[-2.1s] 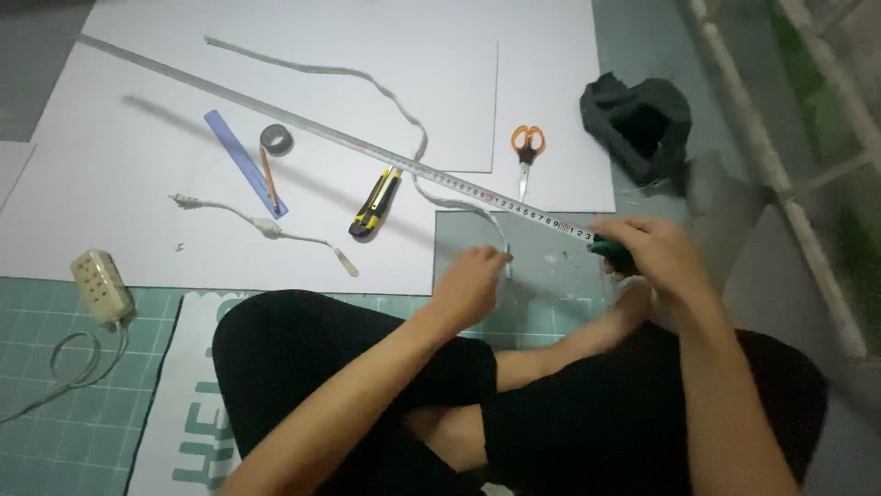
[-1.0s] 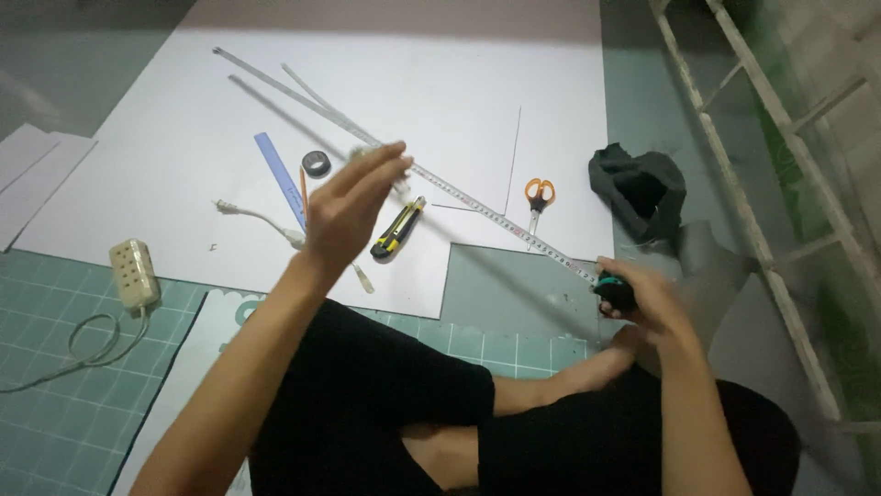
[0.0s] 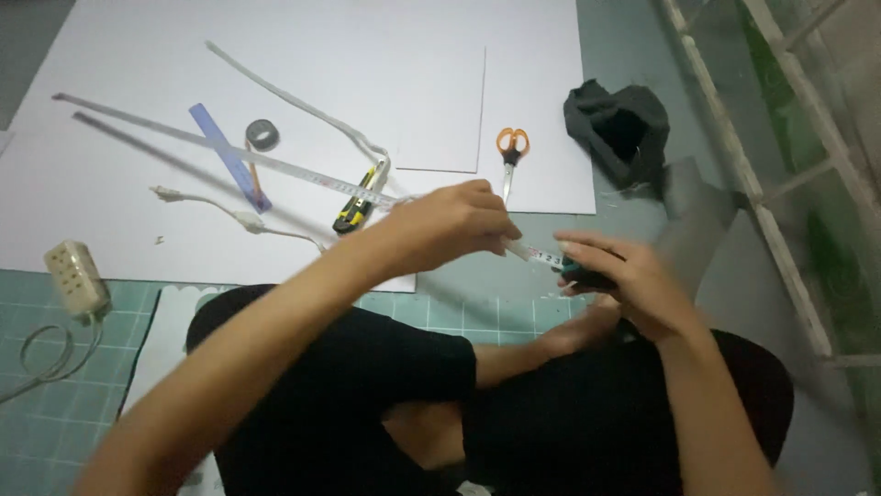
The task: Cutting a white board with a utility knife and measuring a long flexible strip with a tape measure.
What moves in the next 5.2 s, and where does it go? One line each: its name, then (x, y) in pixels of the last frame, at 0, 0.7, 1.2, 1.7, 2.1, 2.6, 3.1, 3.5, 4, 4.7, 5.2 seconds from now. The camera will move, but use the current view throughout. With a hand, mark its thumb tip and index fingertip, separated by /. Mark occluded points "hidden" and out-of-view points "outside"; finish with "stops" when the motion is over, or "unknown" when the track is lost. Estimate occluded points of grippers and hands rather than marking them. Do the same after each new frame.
green and black tape measure: (584, 273) (576, 292) (566, 300) (570, 306) (578, 312) (579, 311) (578, 310) (577, 310) (583, 312) (704, 335) (752, 379)
long white flexible strip: (369, 147) (385, 139) (376, 138) (379, 140) (378, 137) (390, 141) (395, 142) (400, 142) (387, 136) (383, 165) (449, 216)
left hand: (509, 249)/(509, 241) (526, 260)/(523, 259) (530, 272)/(526, 267) (523, 274)/(535, 263) (515, 272)/(528, 260) (506, 266)/(518, 255) (516, 265)/(529, 252) (515, 260)/(525, 250) (517, 271)/(528, 252) (450, 230)/(444, 228) (430, 228)/(413, 225)
right hand: (573, 251)/(562, 237) (555, 277)/(546, 266) (534, 277)/(536, 279) (540, 288)/(538, 284) (542, 298)/(539, 286) (542, 296)/(535, 279) (543, 299)/(536, 276) (541, 277)/(536, 282) (540, 276)/(540, 279) (651, 285)/(641, 302) (677, 326)/(672, 356)

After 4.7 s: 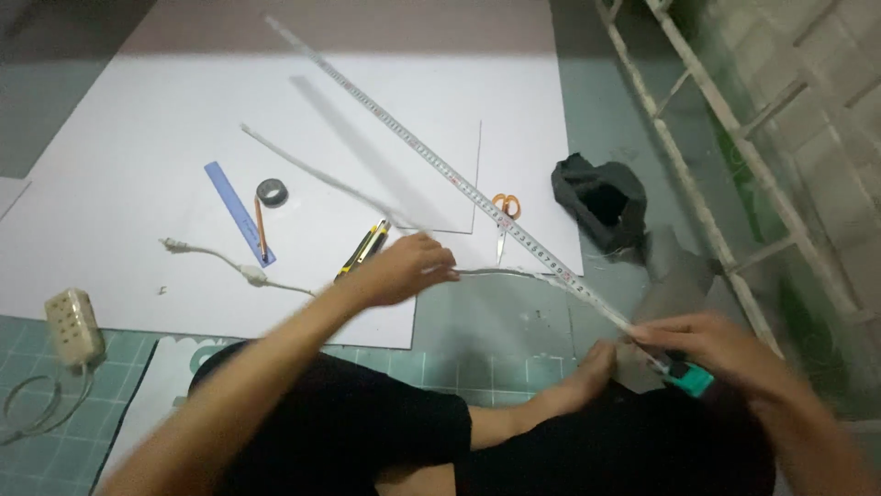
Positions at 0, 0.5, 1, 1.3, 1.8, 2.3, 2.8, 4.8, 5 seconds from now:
green and black tape measure: (692, 379) (740, 422) (775, 417) (795, 419) (808, 459) (801, 443) (832, 415) hidden hidden
long white flexible strip: (392, 218) (454, 264) (413, 307) (414, 355) (379, 334) (358, 278) (379, 297) (368, 301) (396, 347)
left hand: (452, 277)/(447, 275) (439, 275)/(424, 272) (383, 310)/(400, 302) (396, 346)/(385, 377) (343, 340)/(315, 342) (316, 277)/(275, 265) (226, 275)/(195, 271) (63, 196)/(71, 176) (97, 211)/(100, 197)
right hand: (640, 331)/(633, 348) (667, 370)/(664, 400) (681, 360)/(677, 396) (689, 358)/(673, 378) (706, 390)/(714, 431) (700, 375)/(691, 405) (739, 359)/(745, 391) unknown

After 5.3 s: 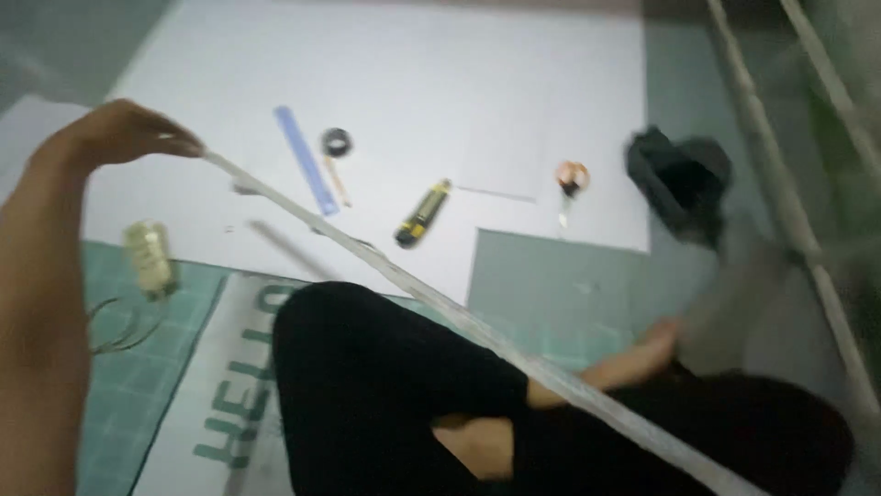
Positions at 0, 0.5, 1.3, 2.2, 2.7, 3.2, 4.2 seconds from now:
long white flexible strip: (475, 331) (505, 345) (596, 351) (576, 352) (610, 363) (611, 337) (615, 309)
left hand: (193, 149)/(187, 146) (390, 155)/(390, 133) outside outside outside outside (733, 472)/(765, 471)

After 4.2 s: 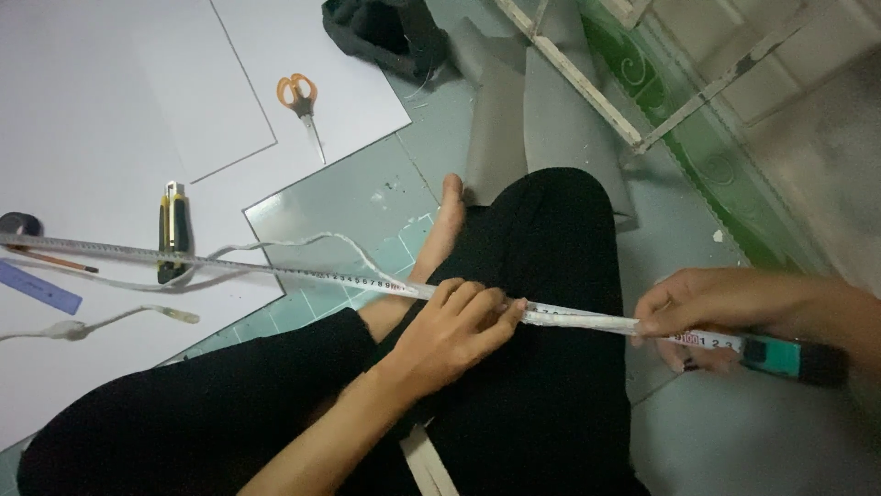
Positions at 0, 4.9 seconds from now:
green and black tape measure: (787, 358) (422, 317)
long white flexible strip: (351, 245) (355, 334)
left hand: (508, 322)/(525, 304) outside
right hand: (645, 325)/(640, 348) (700, 302)/(710, 332)

